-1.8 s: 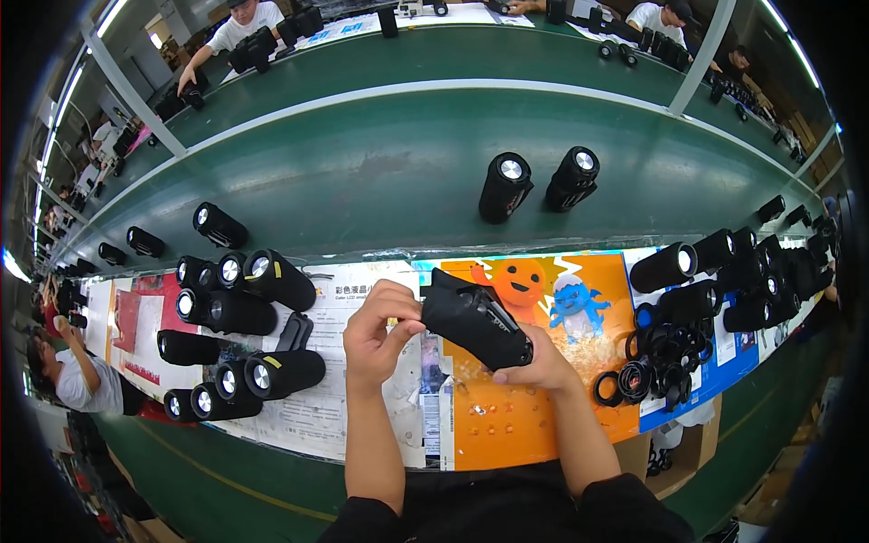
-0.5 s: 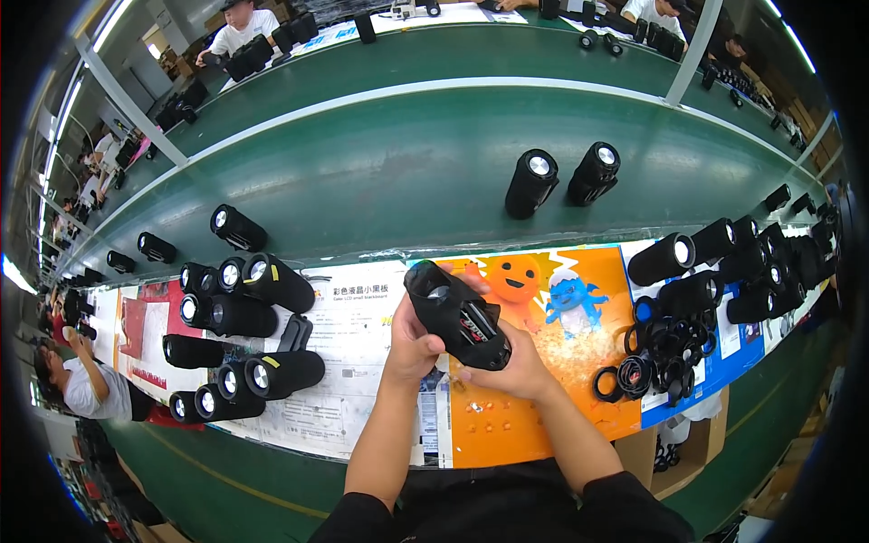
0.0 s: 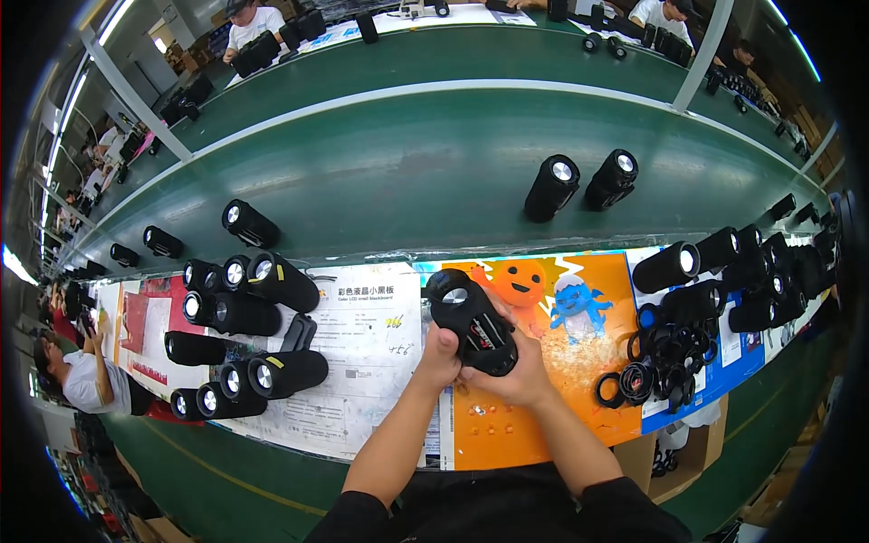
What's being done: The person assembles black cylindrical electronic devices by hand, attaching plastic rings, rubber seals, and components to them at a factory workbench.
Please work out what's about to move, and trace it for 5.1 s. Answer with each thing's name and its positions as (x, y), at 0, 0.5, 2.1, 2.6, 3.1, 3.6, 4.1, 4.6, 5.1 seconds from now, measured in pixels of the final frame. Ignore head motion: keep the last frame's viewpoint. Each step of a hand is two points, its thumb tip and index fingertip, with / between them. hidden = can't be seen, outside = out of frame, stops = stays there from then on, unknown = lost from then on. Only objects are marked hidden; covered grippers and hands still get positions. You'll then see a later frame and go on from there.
black cylindrical speaker: (471, 323) (459, 326) (463, 332) (463, 338) (465, 346) (517, 374) (524, 367) (502, 355) (508, 356)
black plastic ring: hidden hidden hidden hidden hidden (639, 380) (634, 382) (559, 351) (562, 336)
left hand: (443, 340)/(487, 293) (455, 330)/(461, 280) (429, 331)/(470, 295) (423, 338)/(471, 304) (434, 331)/(490, 292) (497, 369)/(505, 317) (499, 351)/(512, 308) (480, 321)/(508, 300) (498, 330)/(530, 302)
right hand: (465, 372)/(480, 327) (460, 366)/(481, 327) (463, 380)/(474, 339) (466, 387)/(473, 345) (465, 382)/(504, 311) (527, 397)/(537, 371) (632, 376)/(644, 365) (554, 375)/(558, 356) (572, 347)/(569, 340)

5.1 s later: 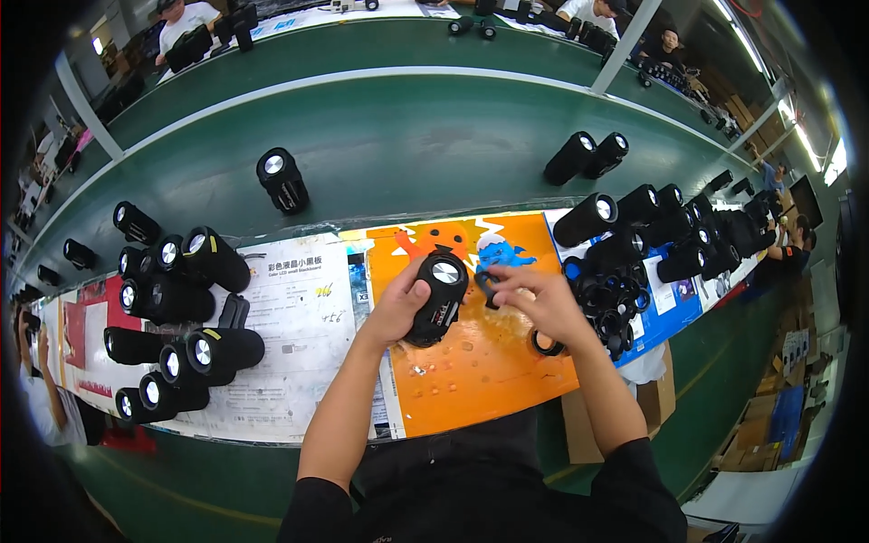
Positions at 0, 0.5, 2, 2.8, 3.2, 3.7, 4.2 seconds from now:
black cylindrical speaker: (436, 297) (428, 301) (405, 314) (488, 106) stops
black cylindrical speaker: (570, 157) (570, 157) (570, 157) (570, 157) (611, 149) (453, 230) (407, 260)
black plastic ring: (487, 288) (450, 266) (412, 283) hidden hidden hidden hidden
left hand: (423, 281)/(452, 260) (438, 289)/(452, 261) (401, 282)/(434, 280) (410, 234)/(420, 230) (426, 234)/(433, 229) (419, 258)/(411, 218) (417, 294)/(409, 248)
right hand: (499, 299)/(496, 293) (466, 291)/(460, 276) (491, 243)/(495, 266) (471, 129)/(478, 106) (610, 164)/(611, 139) (460, 257)/(476, 192) (403, 321)/(403, 279)

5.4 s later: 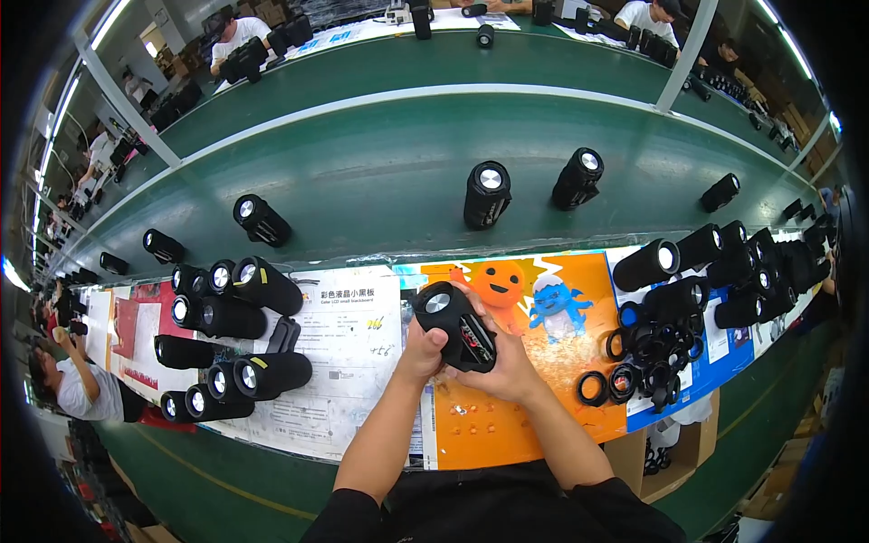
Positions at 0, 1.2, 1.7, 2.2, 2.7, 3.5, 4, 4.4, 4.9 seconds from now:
black cylindrical speaker: (455, 327) (485, 344) (487, 352) (482, 351) (495, 367) (482, 381) (481, 411) (461, 420) (425, 331)
black plastic ring: (592, 388) (558, 360) (522, 362) (528, 369) (510, 310) (501, 331) (491, 356) (478, 375) hidden
left hand: (437, 334)/(465, 290) (454, 304)/(487, 287) (463, 310)/(495, 306) (449, 300)/(497, 306) (482, 327)/(513, 306) (478, 332)/(510, 308) (485, 350)/(504, 325) (468, 380)/(495, 349) (391, 296)/(425, 268)
right hand: (451, 375)/(460, 316) (572, 365)/(577, 356) (518, 373)/(536, 359) (540, 385)/(538, 371) (533, 326)/(528, 311) (519, 353)/(516, 338) (504, 386)/(501, 365) (474, 315)/(503, 341) (504, 290)/(498, 273)

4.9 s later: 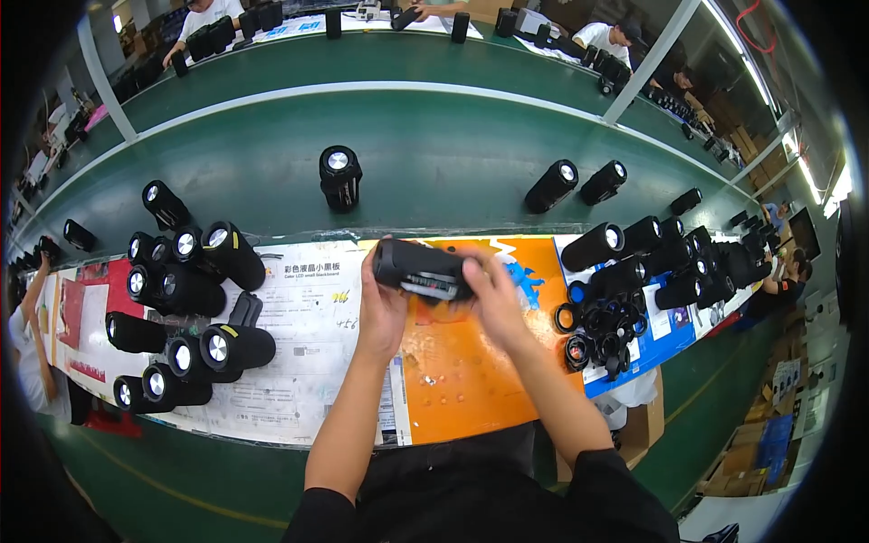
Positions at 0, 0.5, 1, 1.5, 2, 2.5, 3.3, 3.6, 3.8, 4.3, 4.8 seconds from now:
black cylindrical speaker: (425, 271) (535, 173) stops
black cylindrical speaker: (551, 186) (551, 186) (501, 242) (429, 265) (429, 282) (411, 288) (428, 286) (441, 290) (449, 296) (469, 321) (468, 319)
black plastic ring: (565, 318) (565, 318) (565, 318) (565, 318) (565, 318) (565, 318) (565, 318) (565, 318) (565, 318) (537, 314) (509, 309)
left hand: (361, 265)/(389, 242) (407, 273)/(410, 260) (443, 285)/(440, 261) (429, 284)/(407, 244) (434, 293)/(422, 251) (377, 291)/(412, 258) (420, 301)/(436, 269) (439, 314)/(445, 271) (421, 301)/(439, 265) (458, 315)/(461, 282) (452, 301)/(472, 290)
right hand: (468, 260)/(459, 247) (478, 164)/(480, 124) (510, 259)/(516, 201) (408, 322)/(420, 262) (416, 339)/(419, 288) (403, 344)/(420, 293) (412, 342)/(428, 282) (424, 345)/(435, 287) (422, 349)/(435, 298) (541, 311)/(542, 295) (506, 304)/(514, 289)

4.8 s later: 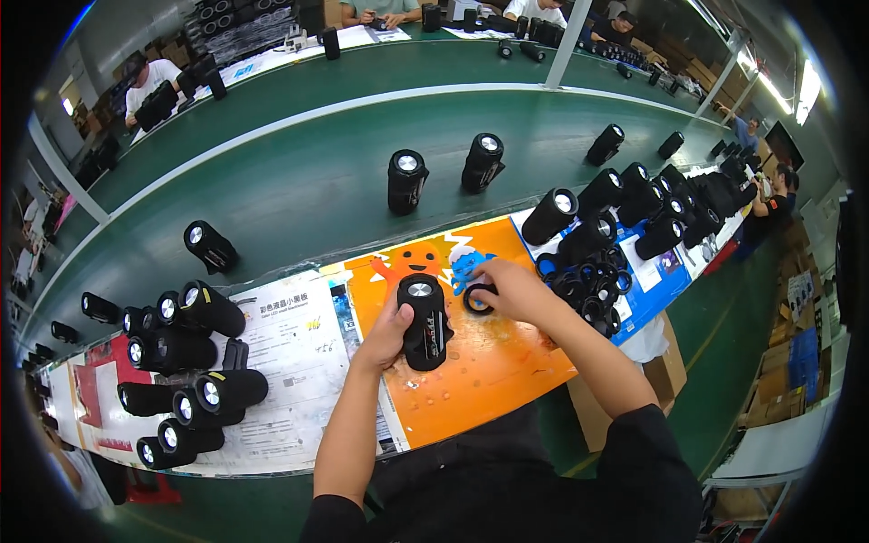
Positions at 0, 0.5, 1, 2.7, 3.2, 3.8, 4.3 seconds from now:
black cylindrical speaker: (422, 320) (423, 320) (426, 321) (434, 351) (401, 320) (394, 186) (474, 169)
black cylindrical speaker: (406, 182) (406, 182) (406, 182) (406, 182) (406, 182) (406, 182) (400, 210)
black plastic ring: (479, 299) (461, 309) (462, 288) (430, 344) hidden hidden hidden
left hand: (407, 305)/(434, 289) (411, 297)/(430, 283) (411, 298)/(438, 286) (443, 353)/(445, 310) (353, 299)/(404, 288) (372, 270)/(379, 263) (395, 277)/(386, 252)
right hand: (477, 294)/(482, 277) (468, 312)/(477, 295) (473, 302)/(470, 294) (445, 323)/(442, 309) (439, 291)/(429, 287) (383, 188)/(379, 153) (442, 245)/(450, 193)

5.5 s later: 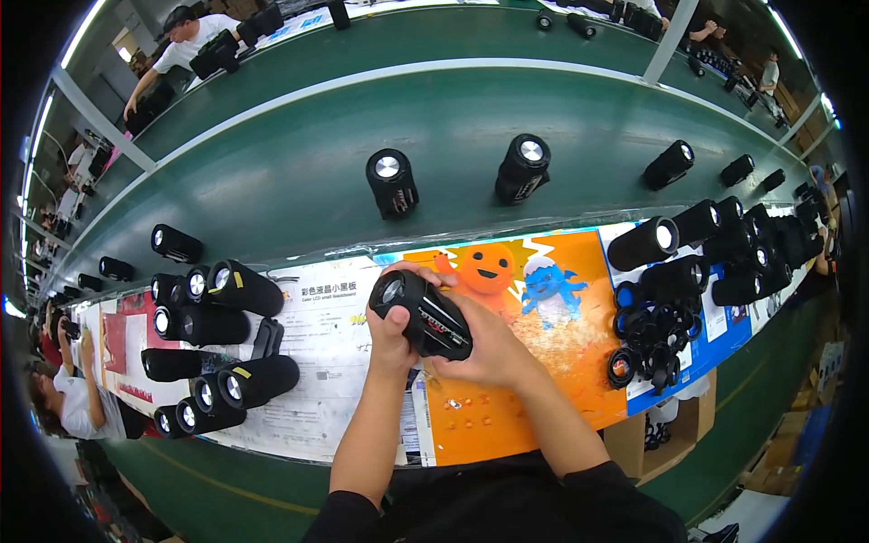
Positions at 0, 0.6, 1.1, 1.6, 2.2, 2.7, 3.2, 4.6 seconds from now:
black cylindrical speaker: (421, 315) (428, 316) (430, 318) (451, 326) (500, 376) (489, 372) (488, 373) (484, 388)
black plastic ring: (622, 365) (622, 365) (622, 365) (622, 365) (626, 363) (577, 343) (552, 354) (515, 343)
left hand: (402, 312)/(420, 267) (380, 331)/(431, 281) (396, 325)/(437, 284) (431, 331)/(456, 288) (471, 367)/(492, 316) (472, 334)/(508, 302) (482, 328)/(511, 311) (505, 355)/(529, 308)
right hand: (434, 366)/(439, 299) (439, 373)/(447, 316) (441, 371)/(451, 312) (448, 373)/(463, 307) (628, 353)/(642, 344) (585, 353)/(591, 350) (558, 365)/(561, 357) (531, 369)/(534, 353)

